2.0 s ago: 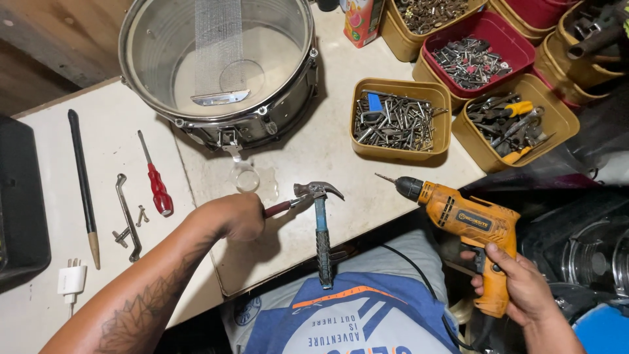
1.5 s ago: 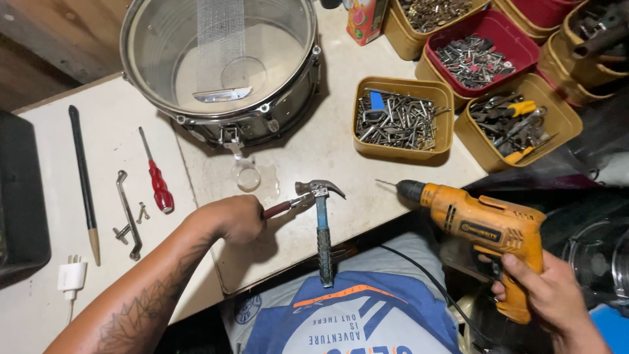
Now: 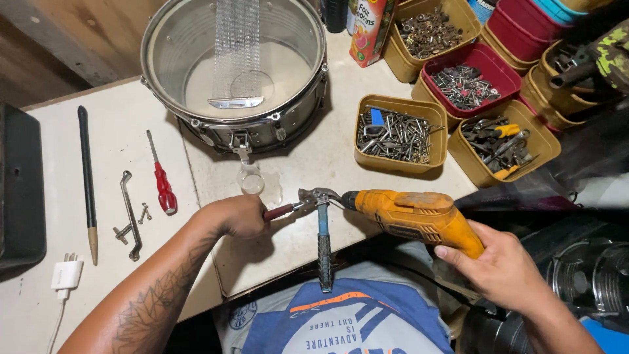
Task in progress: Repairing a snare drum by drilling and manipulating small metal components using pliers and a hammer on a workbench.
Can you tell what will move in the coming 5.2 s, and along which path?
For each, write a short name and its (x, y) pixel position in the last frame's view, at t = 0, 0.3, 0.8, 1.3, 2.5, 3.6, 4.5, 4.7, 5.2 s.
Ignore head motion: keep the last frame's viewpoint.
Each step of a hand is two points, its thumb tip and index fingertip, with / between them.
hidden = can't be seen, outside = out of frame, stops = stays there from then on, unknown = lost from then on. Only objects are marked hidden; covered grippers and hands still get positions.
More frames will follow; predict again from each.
orange electric drill: (423, 218) (423, 219) (423, 219) (420, 221) (437, 227) (437, 225) (410, 211) (397, 205) (385, 203)
red-handled pliers: (289, 208) (289, 211) (290, 213) (291, 214) (296, 223) stops
small silver metal plate: (321, 199) (322, 201) (321, 200) (322, 201) (324, 216) stops
left hand: (263, 229)/(254, 234) (262, 230)/(254, 237) (264, 234)/(261, 240) (264, 238)/(262, 241) (287, 222)/(271, 240) (289, 218)/(251, 236) (288, 218)/(258, 232) stops
right hand: (441, 249)/(444, 235) (440, 250)/(443, 239) (442, 252)/(443, 238) (440, 253)/(445, 245) (462, 264)/(462, 237) (467, 263)/(465, 232) (436, 242)/(443, 222) (424, 235)/(430, 203) (414, 235)/(428, 209)

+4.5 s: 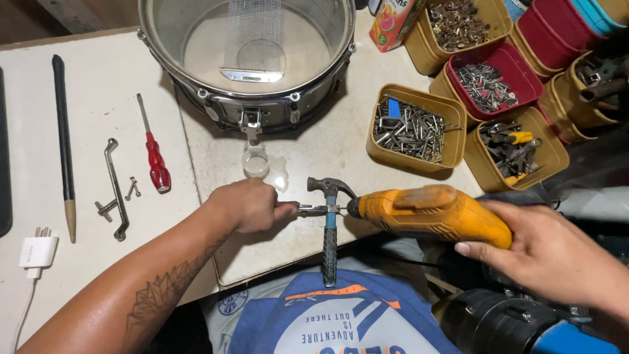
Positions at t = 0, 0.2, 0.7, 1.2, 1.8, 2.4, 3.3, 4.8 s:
orange electric drill: (430, 213) (420, 206) (409, 203) (408, 205) (408, 207) (408, 208) (482, 213) (450, 236)
red-handled pliers: (302, 209) (302, 210) (302, 211) (301, 211) (302, 211) (301, 210) (282, 199) (234, 164)
small silver metal plate: (333, 208) (333, 209) (332, 209) (332, 209) (332, 209) (333, 209) (318, 193) (257, 165)
left hand: (297, 207)/(261, 219) (297, 208)/(260, 220) (296, 209)/(262, 219) (297, 209)/(260, 222) (296, 209)/(262, 221) (295, 211)/(263, 222) (273, 204)/(247, 227) (237, 156)/(210, 144)
right hand: (458, 248)/(464, 227) (448, 241)/(454, 207) (439, 240)/(454, 214) (439, 240)/(451, 217) (442, 241)/(452, 218) (448, 243)/(453, 219) (513, 255)/(519, 217) (474, 279)/(477, 251)

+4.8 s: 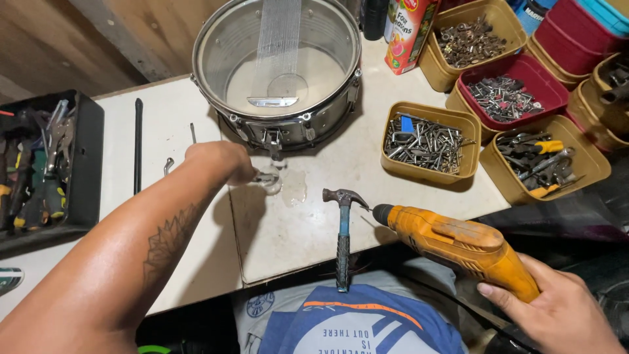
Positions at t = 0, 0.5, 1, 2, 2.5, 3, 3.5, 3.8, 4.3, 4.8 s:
orange electric drill: (460, 247) (463, 244) (449, 237) (424, 220) (402, 210) (404, 217) (400, 213) (400, 212) (400, 214) (410, 218)
red-handled pliers: (255, 177) (243, 179) (312, 221) (315, 218) stops
small silver metal plate: (274, 178) (268, 180) (343, 218) stops
left hand: (256, 170)/(238, 161) (243, 175)/(206, 192) (306, 221)/(271, 237) (309, 217)/(281, 231) (309, 218)/(281, 230) (309, 220)/(280, 230) stops
right hand: (485, 291)/(490, 263) (486, 287)/(492, 262) (478, 281)/(479, 244) (450, 256)/(465, 237) (427, 243)/(441, 220) (435, 250)/(444, 225) (435, 246)/(447, 222) (434, 245)/(446, 221) (438, 246)/(443, 221) (437, 252)/(439, 221)

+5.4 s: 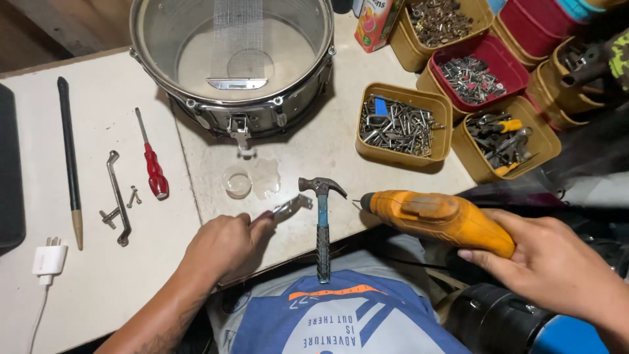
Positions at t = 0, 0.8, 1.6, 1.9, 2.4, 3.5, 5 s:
orange electric drill: (436, 218) (435, 217) (445, 222) (444, 222) (444, 223) (428, 220) (426, 211)
red-handled pliers: (280, 211) (276, 203) (291, 202) (289, 207) (289, 208) (207, 190) (275, 214)
small silver metal plate: (306, 202) (306, 183) (316, 183) (315, 184) (316, 184) (234, 178) (293, 186)
left hand: (269, 219)/(247, 240) (275, 220)/(244, 217) (292, 216)/(264, 213) (289, 221)/(260, 219) (289, 226)/(263, 220) (203, 195)/(164, 213) (266, 227)/(264, 251)
right hand: (465, 259)/(471, 223) (458, 254)/(460, 220) (465, 260)/(473, 235) (463, 259)/(472, 234) (463, 260)/(471, 235) (448, 257)/(455, 229) (448, 250)/(454, 218)

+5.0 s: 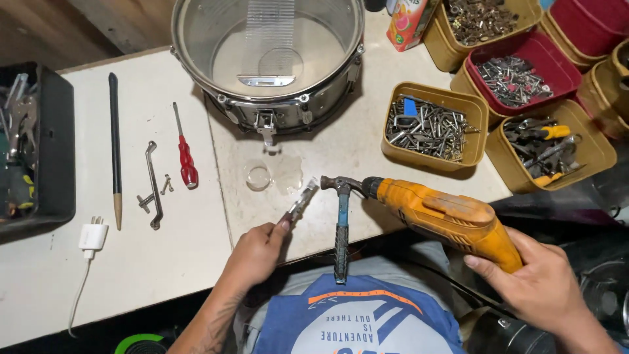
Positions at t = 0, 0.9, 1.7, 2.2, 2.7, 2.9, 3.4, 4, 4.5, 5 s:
orange electric drill: (450, 218) (430, 201) (434, 203) (411, 169) (399, 163) (398, 162) (390, 158) stops
red-handled pliers: (295, 210) (301, 210) (320, 208) stops
small silver metal plate: (313, 184) (318, 183) (339, 187) stops
left hand: (285, 223)/(282, 246) (290, 225)/(291, 244) (307, 222)/(299, 239) stops
right hand: (472, 260)/(481, 228) (456, 240)/(465, 215) (464, 240)/(472, 222) (443, 201)/(446, 168) (428, 194)/(441, 169) (430, 191)/(443, 168) (419, 184)/(433, 166) stops

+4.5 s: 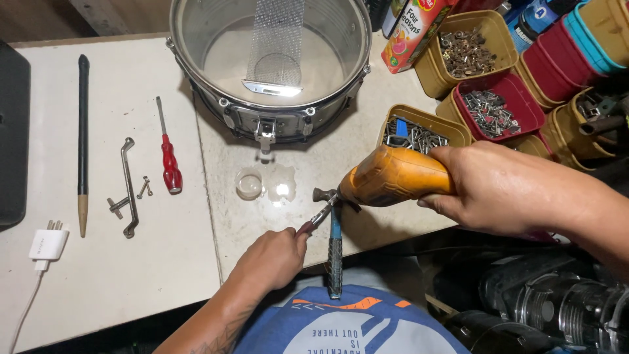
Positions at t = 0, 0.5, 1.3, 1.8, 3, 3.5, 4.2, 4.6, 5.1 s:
orange electric drill: (398, 176) (396, 177) (394, 176) (391, 174) (400, 186) (390, 181) (386, 188) (388, 181) (428, 205)
right hand: (426, 202)/(442, 189) (427, 203)/(441, 190) (429, 203)/(441, 190) (424, 198)/(437, 183) (438, 212)/(449, 198) (432, 205)/(435, 190) (424, 210)/(433, 198) (421, 207)/(429, 188) (458, 240)/(452, 208)

